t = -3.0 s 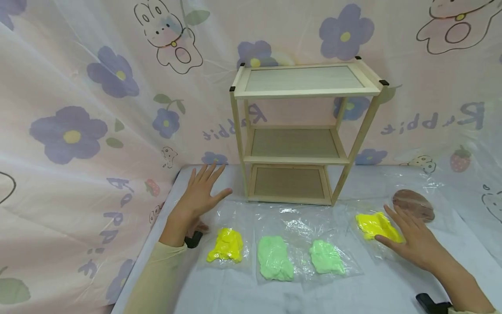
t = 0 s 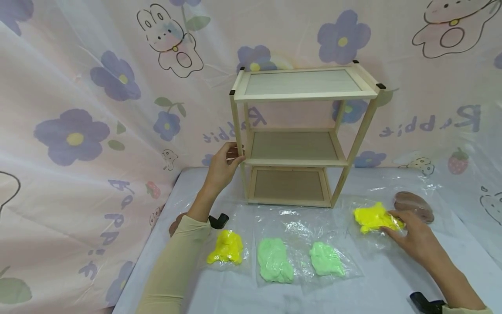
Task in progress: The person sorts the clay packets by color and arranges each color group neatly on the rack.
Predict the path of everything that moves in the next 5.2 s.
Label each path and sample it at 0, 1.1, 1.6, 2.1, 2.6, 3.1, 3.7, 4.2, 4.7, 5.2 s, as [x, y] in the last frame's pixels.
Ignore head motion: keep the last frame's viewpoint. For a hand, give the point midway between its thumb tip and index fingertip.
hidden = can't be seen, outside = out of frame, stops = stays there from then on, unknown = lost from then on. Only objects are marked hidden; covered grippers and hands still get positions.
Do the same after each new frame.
yellow clay packet: [376, 219] [402, 180] [395, 162] [386, 140] [352, 112] [319, 85] [298, 67] [282, 72] [274, 83] [274, 84]
right hand: [391, 225] [424, 192] unknown

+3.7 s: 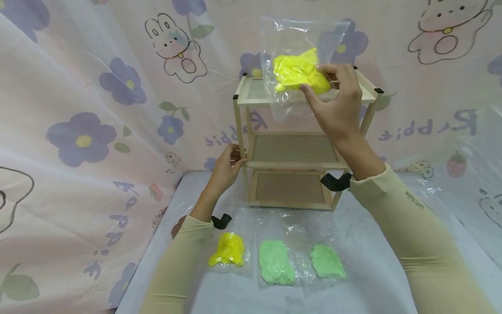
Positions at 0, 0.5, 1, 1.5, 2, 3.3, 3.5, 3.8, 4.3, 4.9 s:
yellow clay packet: [299, 72] [283, 77] [276, 88] stops
left hand: [248, 155] [248, 155] [248, 156] [248, 156] [248, 156] [238, 172] [234, 183] [230, 199] [225, 227] [224, 252]
right hand: [311, 75] [294, 78] [287, 85] [287, 77] [310, 72] [366, 124] [370, 132] [370, 142] [365, 149] [358, 153]

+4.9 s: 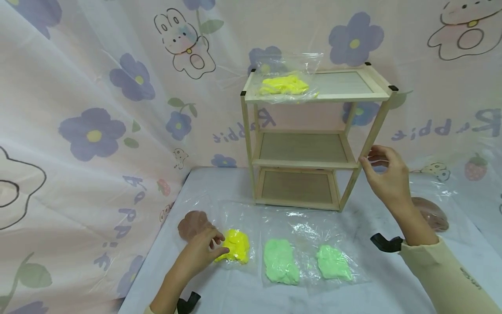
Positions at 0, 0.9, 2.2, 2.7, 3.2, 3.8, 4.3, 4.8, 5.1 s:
yellow clay packet: [235, 247] [234, 247] [245, 251] [247, 253] [247, 249] [246, 245] [249, 242] [258, 234] [261, 226]
left hand: [228, 249] [228, 257] [236, 254] [240, 253] [241, 250] [242, 247] [245, 242] [250, 235] [252, 230]

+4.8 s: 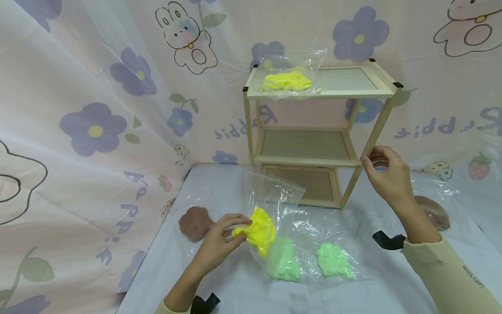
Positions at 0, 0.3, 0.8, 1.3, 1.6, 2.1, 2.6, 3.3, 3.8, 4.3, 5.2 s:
yellow clay packet: [259, 231] [262, 223] [270, 200] [284, 153] [293, 117] [316, 76] [336, 53] [337, 67] [346, 74] [351, 80] [351, 80]
left hand: [252, 232] [253, 228] [258, 208] [271, 163] [281, 127] [309, 79] [332, 50] [339, 59] [343, 70] [346, 64] [318, 92]

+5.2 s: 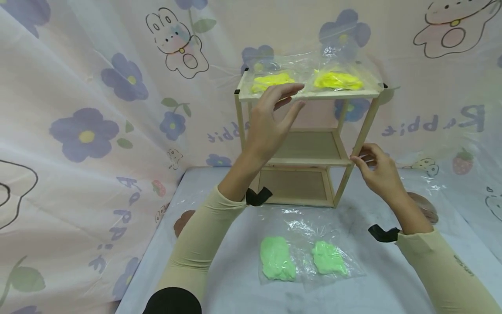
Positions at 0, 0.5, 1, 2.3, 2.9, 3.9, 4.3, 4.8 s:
brown clay packet: [184, 222] [184, 222] [184, 222] [184, 222] [194, 223] [192, 222] [193, 221] [204, 222]
left hand: [306, 93] [275, 129] [241, 156] [193, 215] [188, 230] [186, 236] [185, 236] [193, 234]

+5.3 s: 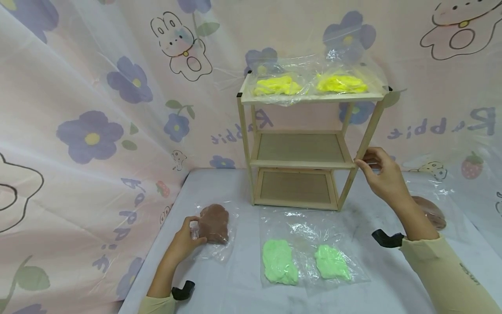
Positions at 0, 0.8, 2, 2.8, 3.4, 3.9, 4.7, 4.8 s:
brown clay packet: [213, 223] [221, 218] [252, 219] [282, 184] [304, 157] [312, 146] [318, 143] [318, 144]
left hand: [202, 230] [209, 223] [239, 223] [270, 190] [295, 163] [306, 151] [311, 144] [312, 144]

